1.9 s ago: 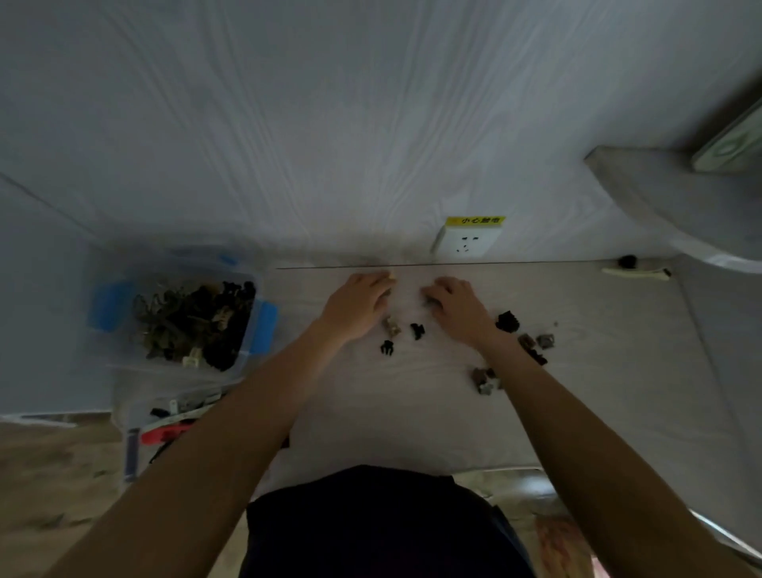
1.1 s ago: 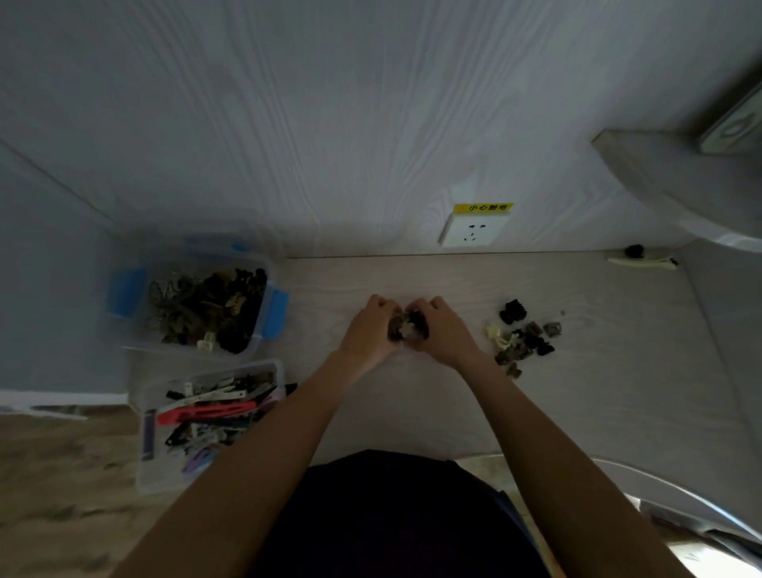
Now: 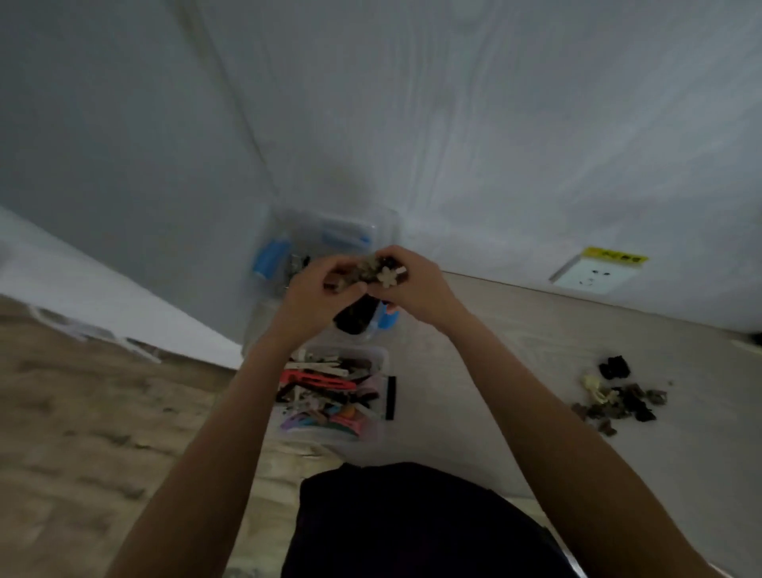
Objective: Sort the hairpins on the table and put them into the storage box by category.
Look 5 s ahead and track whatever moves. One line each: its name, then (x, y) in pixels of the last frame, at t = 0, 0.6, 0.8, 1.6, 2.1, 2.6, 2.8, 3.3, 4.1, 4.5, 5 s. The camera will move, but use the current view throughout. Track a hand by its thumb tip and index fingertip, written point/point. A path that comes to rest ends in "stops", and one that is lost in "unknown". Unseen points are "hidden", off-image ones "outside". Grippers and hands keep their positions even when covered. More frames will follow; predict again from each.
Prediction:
bunch of small brown and black claw clips: (371, 274) (306, 263) hidden hidden hidden hidden hidden hidden hidden hidden hidden
bunch of dark and beige claw clips: (619, 403) (619, 403) (619, 403) (611, 402) (602, 412) (602, 418) (591, 415) (572, 416) (543, 394) (521, 388) (351, 285)
left hand: (363, 284)/(360, 263) (282, 276)/(285, 257) (308, 255)/(311, 254) (602, 436)/(594, 361) (600, 429)/(602, 384) (601, 430)/(601, 400) (576, 419)/(581, 396) (568, 425)/(570, 406) (527, 401)/(529, 389) (504, 392)/(501, 380) (336, 284)/(329, 278)
right hand: (366, 288)/(372, 264) (324, 244)/(310, 226) (372, 264)/(358, 251) (625, 427)/(645, 368) (593, 426)/(611, 393) (601, 426)/(608, 404) (601, 418)/(608, 405) (569, 422)/(575, 413) (559, 399)/(563, 381) (532, 396)/(534, 386) (367, 295)/(369, 281)

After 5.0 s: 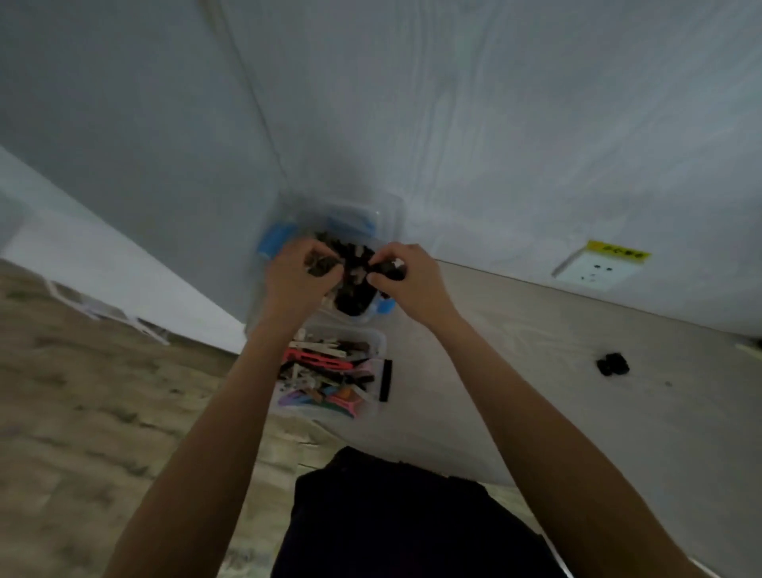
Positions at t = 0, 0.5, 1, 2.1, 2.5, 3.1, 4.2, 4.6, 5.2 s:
bunch of dark and beige claw clips: (355, 267) (304, 241) hidden hidden hidden hidden hidden hidden hidden
black claw clip: (612, 365) (612, 365) (612, 365) (612, 365) (612, 365) (612, 365) (628, 377) (611, 365) (582, 363)
small black claw clip: outside outside outside outside outside outside (736, 371) (724, 382) (612, 367)
left hand: (340, 265)/(333, 260) (297, 265)/(298, 222) (305, 263)/(299, 252) (295, 255)/(300, 242) (477, 318)/(488, 306) (627, 379)/(634, 341) (638, 384)/(648, 357) (623, 368)/(624, 362) (589, 373)/(589, 358)
right hand: (369, 278)/(373, 264) (326, 240)/(306, 226) (348, 238)/(333, 229) (329, 280)/(308, 272) (512, 356)/(497, 341) (751, 434)/(755, 401) outside (727, 384)/(711, 372) (614, 371)/(607, 355)

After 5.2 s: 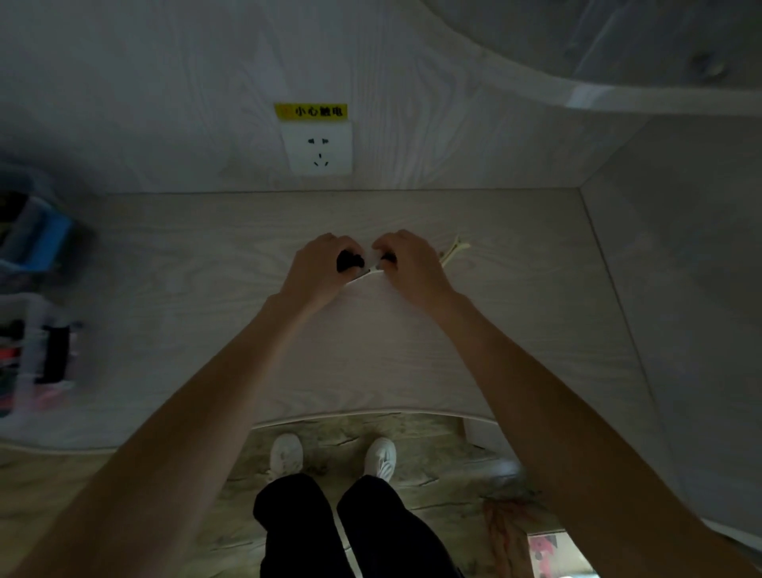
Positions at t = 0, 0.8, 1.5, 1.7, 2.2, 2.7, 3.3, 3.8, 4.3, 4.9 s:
black claw clip: (349, 260) outside outside outside hidden hidden hidden hidden hidden hidden
small black claw clip: (388, 256) outside outside hidden hidden hidden hidden hidden hidden hidden
long cream hair clip: (449, 254) (449, 254) (449, 254) (449, 254) (449, 254) (449, 254) (418, 289) (435, 279) (138, 281) outside
thin small hairpin: (366, 274) (366, 274) (366, 274) (366, 274) (366, 274) (366, 274) (356, 285) (359, 287) (47, 319) outside
left hand: (358, 268)/(358, 253) outside outside outside outside (239, 282)/(246, 256) (332, 283)/(337, 282) (335, 288)/(339, 285) outside outside
right hand: (384, 258)/(377, 244) outside outside outside outside (369, 286)/(349, 267) (444, 309)/(438, 298) (445, 290)/(448, 280) (155, 294)/(152, 282) outside

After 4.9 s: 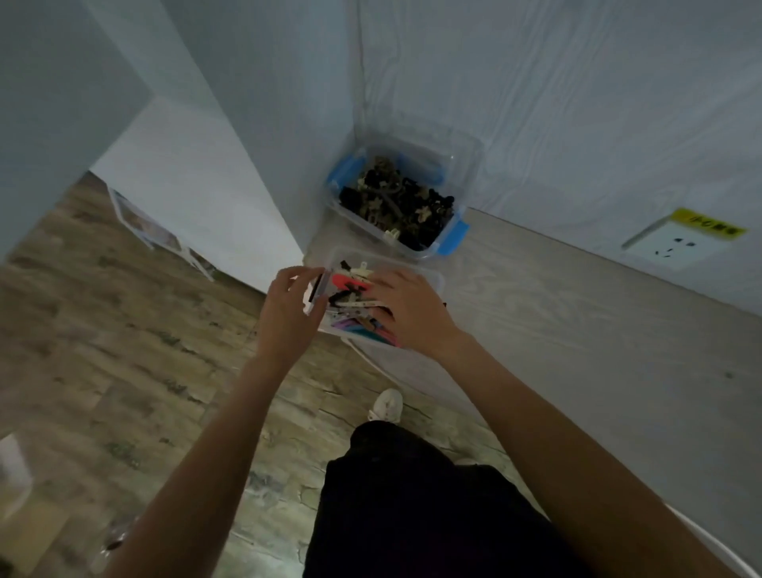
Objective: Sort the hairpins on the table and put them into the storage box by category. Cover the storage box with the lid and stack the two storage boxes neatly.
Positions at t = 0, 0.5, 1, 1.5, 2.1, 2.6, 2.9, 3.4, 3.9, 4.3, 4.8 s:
long cream hair clip: (458, 291) (399, 278) stops
clear storage box with blue latches: (396, 206) (396, 206) (402, 207) (408, 208) (397, 210) (400, 216) (403, 213) (430, 212) stops
clear lid with blue handle: (419, 163) (419, 163) (419, 163) (426, 150) (406, 199) (409, 205) (410, 204) (435, 203) (433, 196) stops
clear storage box with black latches: (371, 303) (386, 301) (389, 301) (389, 301) (389, 301) (389, 301) (389, 301) (389, 301) (389, 301) (389, 301) (395, 306)
left hand: (323, 292)/(320, 271) (339, 277)/(333, 265) (389, 217)/(384, 183) (396, 236)/(375, 173) (349, 166)/(346, 146) (357, 192)/(353, 167) (356, 202)/(353, 186) (385, 198)/(363, 165) (377, 191)/(372, 169) (363, 212)/(355, 188) (327, 317)/(319, 297)
right hand: (374, 307)/(369, 300) (402, 292)/(406, 294) (426, 254)/(433, 248) (457, 158)/(469, 139) (426, 261)/(432, 239) (443, 229)/(451, 213) (449, 223)/(455, 204) (488, 222)/(523, 211) (477, 221)/(501, 195) (484, 258)/(499, 240) (442, 319)/(452, 291)

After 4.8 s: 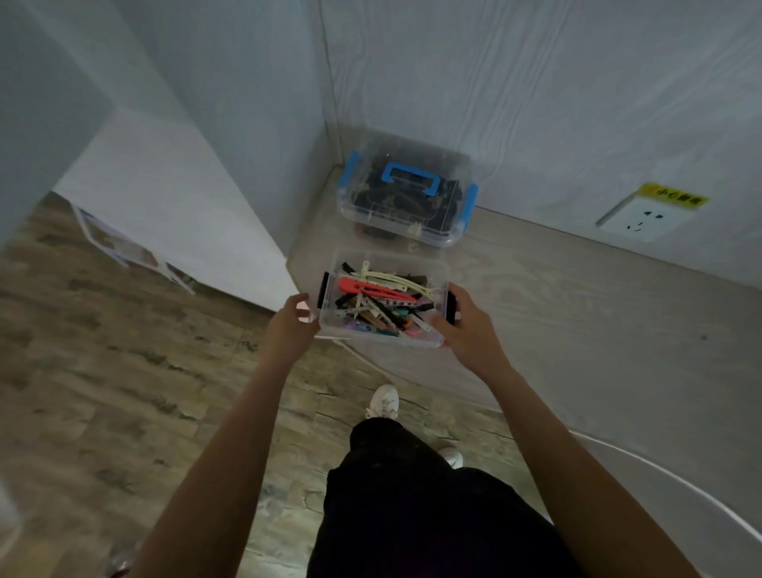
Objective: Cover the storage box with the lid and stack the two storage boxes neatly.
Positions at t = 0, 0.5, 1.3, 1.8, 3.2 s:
clear storage box with black latches: (385, 301) (444, 310) (436, 312) (435, 308) (409, 171)
clear lid with bear sticker: (357, 324) (324, 258) (438, 306) (439, 301) (413, 150)
left hand: (317, 319)/(306, 299) (253, 267)/(252, 249) (385, 302)/(377, 295) (388, 298)/(377, 288) (372, 174)/(358, 120)
right hand: (432, 310)/(439, 282) (490, 325)/(497, 305) (490, 323)/(502, 305) (484, 323)/(496, 317) (456, 189)/(473, 167)

